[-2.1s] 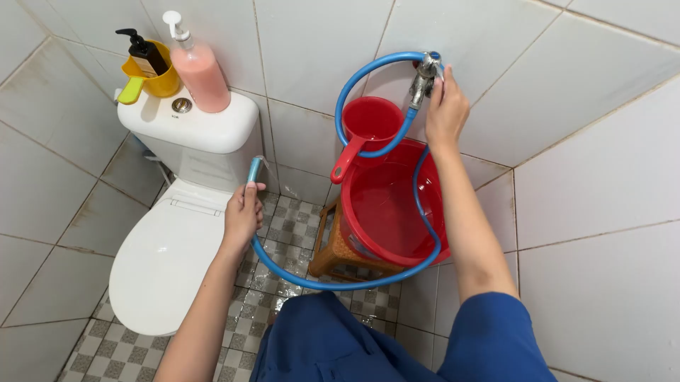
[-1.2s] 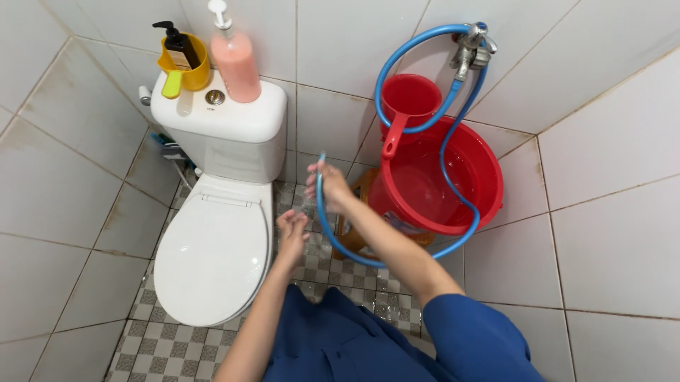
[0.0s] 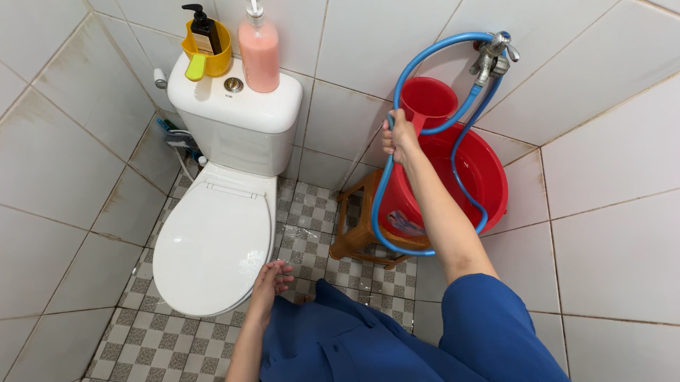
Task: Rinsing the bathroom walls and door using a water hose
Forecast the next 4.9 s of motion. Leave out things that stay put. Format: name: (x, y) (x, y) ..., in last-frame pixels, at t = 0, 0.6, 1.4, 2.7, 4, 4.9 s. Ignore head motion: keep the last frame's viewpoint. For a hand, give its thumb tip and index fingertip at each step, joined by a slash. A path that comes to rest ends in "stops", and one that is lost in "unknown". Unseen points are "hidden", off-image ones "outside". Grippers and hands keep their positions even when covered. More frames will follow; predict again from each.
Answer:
blue water hose: (481, 223) (467, 227) (403, 204) (423, 184) (400, 187) (392, 189)
left hand: (277, 266)/(284, 263) (340, 216)/(342, 215) (299, 42)/(296, 53) outside (224, 32)/(220, 32) (197, 110)/(193, 109)
right hand: (392, 112)/(388, 125) (315, 138)/(310, 145) (456, 225)/(475, 227) (452, 217)/(452, 215) stops

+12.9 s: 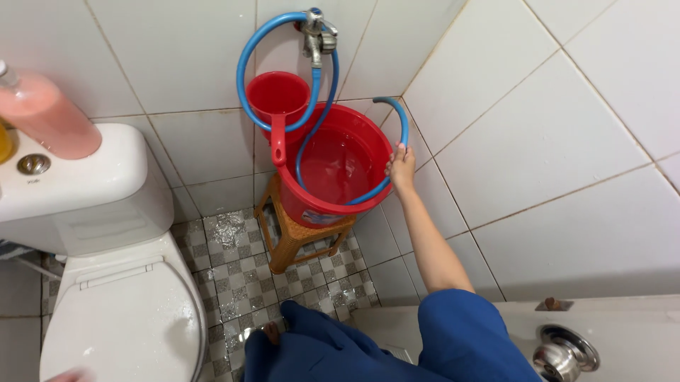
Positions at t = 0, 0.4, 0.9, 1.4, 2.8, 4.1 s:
blue water hose: (303, 186) (319, 194) (332, 213) (375, 180) (371, 145) (415, 151)
left hand: (111, 375)/(124, 348) (333, 272)/(335, 255) (407, 245)/(408, 236) (442, 144)/(438, 146) (528, 72)/(528, 74) outside
right hand: (403, 143)/(394, 143) (419, 184)/(414, 180) (428, 280)/(422, 272) (552, 366)/(575, 362) (547, 361)/(556, 360) (552, 362)/(561, 360)

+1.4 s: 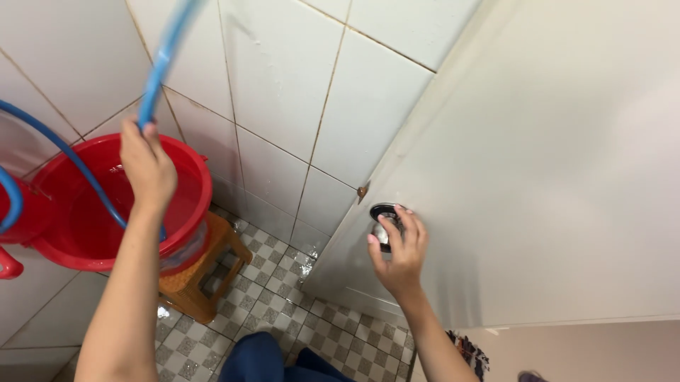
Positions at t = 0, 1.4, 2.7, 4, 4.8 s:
blue water hose: (112, 210) (85, 177) (117, 155) (109, 169) (103, 193)
left hand: (146, 125)/(153, 128) outside outside outside (229, 32)/(233, 28)
right hand: (372, 233)/(381, 218) (367, 233)/(373, 227) (372, 230)/(377, 223) (368, 218)/(375, 214) (365, 214)/(371, 211)

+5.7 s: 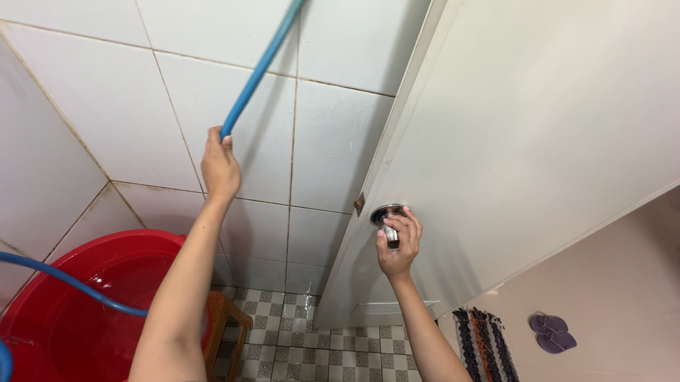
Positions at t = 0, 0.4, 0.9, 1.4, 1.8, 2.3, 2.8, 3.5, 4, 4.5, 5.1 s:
blue water hose: (127, 310) (117, 317) (130, 323) (126, 328) (133, 326) (147, 333) (131, 339) (140, 348) (139, 338) (143, 306) (160, 299)
left hand: (225, 137)/(226, 131) (173, 147)/(175, 144) (254, 173)/(252, 163) (190, 184)/(193, 178) (192, 194)/(190, 189) (251, 211)/(247, 206) (180, 228)/(180, 225) (253, 239)/(249, 231) (210, 214)/(210, 211) (229, 150)/(227, 143) (292, 149)/(291, 143)

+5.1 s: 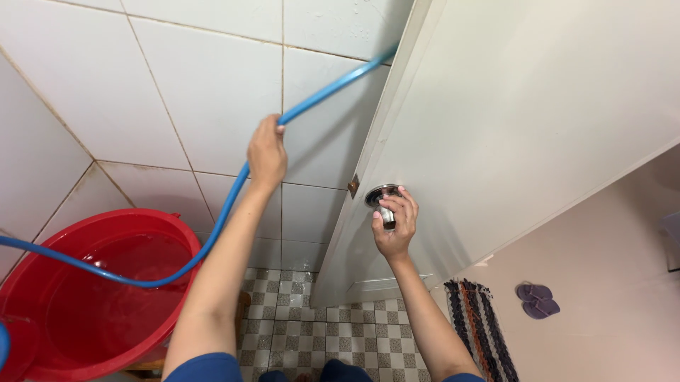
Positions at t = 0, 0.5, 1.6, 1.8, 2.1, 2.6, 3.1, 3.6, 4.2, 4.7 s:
blue water hose: (149, 283) (120, 302) (127, 318) (121, 313) (119, 307) (145, 302) (151, 293) (145, 291) (148, 290) (131, 311)
left hand: (281, 125)/(280, 119) (164, 153)/(166, 150) (206, 169)/(209, 165) (162, 177)/(164, 174) (146, 180)/(146, 177) (254, 155)/(252, 147) (258, 130)/(258, 123) (235, 116)/(230, 107) (266, 129)/(264, 122) (193, 145)/(189, 138)

